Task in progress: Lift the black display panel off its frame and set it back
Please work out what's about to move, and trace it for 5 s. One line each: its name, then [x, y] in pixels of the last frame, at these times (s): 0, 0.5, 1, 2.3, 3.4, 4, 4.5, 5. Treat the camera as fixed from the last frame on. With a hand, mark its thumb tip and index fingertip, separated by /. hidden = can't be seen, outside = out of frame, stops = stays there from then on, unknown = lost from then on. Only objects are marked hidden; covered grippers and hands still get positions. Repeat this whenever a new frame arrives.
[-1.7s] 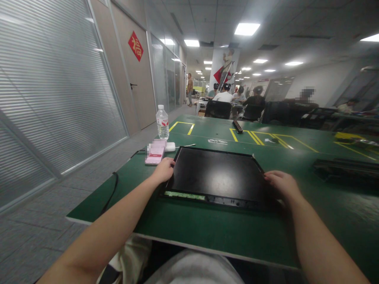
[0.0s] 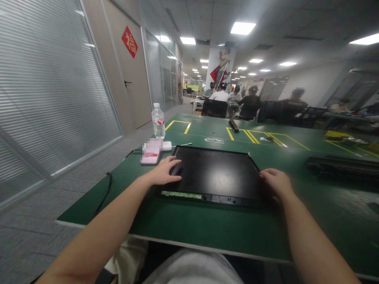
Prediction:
left hand: [180, 179]/[181, 162] [176, 190]/[186, 171] [178, 190]/[189, 173] [175, 191]/[187, 172] [169, 168]/[176, 163] [173, 165]/[176, 156] [174, 161]/[174, 154] [177, 166]/[177, 156]
right hand: [262, 173]/[260, 175] [251, 171]/[248, 172] [250, 173]/[248, 175] [249, 178]/[246, 174] [260, 176]/[258, 172] [260, 177]/[258, 173] stops

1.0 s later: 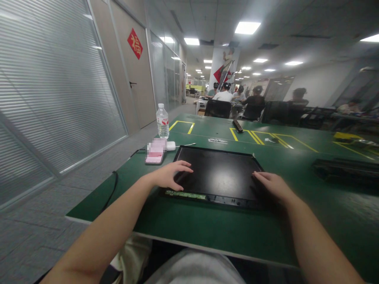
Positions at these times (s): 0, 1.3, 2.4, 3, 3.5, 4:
left hand: [182, 190]/[193, 173] [178, 191]/[191, 172] [173, 167]/[180, 163] [177, 164]/[180, 156] [178, 161]/[177, 154] [181, 166]/[181, 156]
right hand: [254, 175]/[252, 176] [254, 179]/[250, 176] [264, 178]/[263, 173] [265, 178]/[263, 175] stops

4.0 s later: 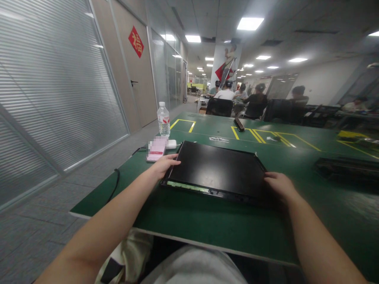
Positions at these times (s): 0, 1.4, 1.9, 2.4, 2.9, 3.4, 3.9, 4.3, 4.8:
black display panel: [220, 166] [219, 161] [223, 159] [229, 157] [233, 161] [268, 161] [303, 161] [307, 166] [302, 166]
left hand: [182, 164]/[182, 155] [184, 158]/[183, 145] [183, 156]/[184, 142] [177, 153]/[179, 144] [180, 155]/[181, 150] [179, 164]/[181, 155] [181, 167]/[184, 160] stops
right hand: [266, 178]/[263, 175] [267, 174]/[268, 171] [269, 175]/[266, 173] [282, 164]/[280, 159] [282, 168]/[286, 165] unknown

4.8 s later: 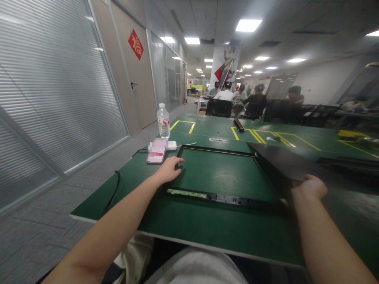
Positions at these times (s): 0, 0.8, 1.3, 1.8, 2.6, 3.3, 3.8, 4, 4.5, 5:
black display panel: [302, 166] [292, 167] [292, 161] [262, 154] [230, 158] [213, 157] [216, 161] [218, 162] [221, 166] [221, 167]
left hand: [180, 170]/[186, 163] [178, 172]/[186, 165] [180, 168]/[187, 163] [184, 158]/[183, 153] [178, 153]/[183, 145] [170, 151]/[175, 141] [175, 158]/[180, 147] [177, 161]/[181, 150] [179, 166]/[180, 156] [179, 167]/[180, 157]
right hand: [302, 176]/[311, 176] [295, 178]/[303, 176] [299, 171]/[306, 170] [296, 167]/[297, 163] unknown

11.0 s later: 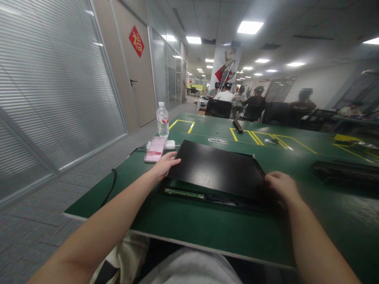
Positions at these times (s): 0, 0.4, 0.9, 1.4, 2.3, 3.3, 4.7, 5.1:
left hand: [183, 161]/[181, 153] [183, 159]/[182, 152] [184, 164]/[182, 160] [183, 167]/[179, 163] [181, 167]/[180, 162] stops

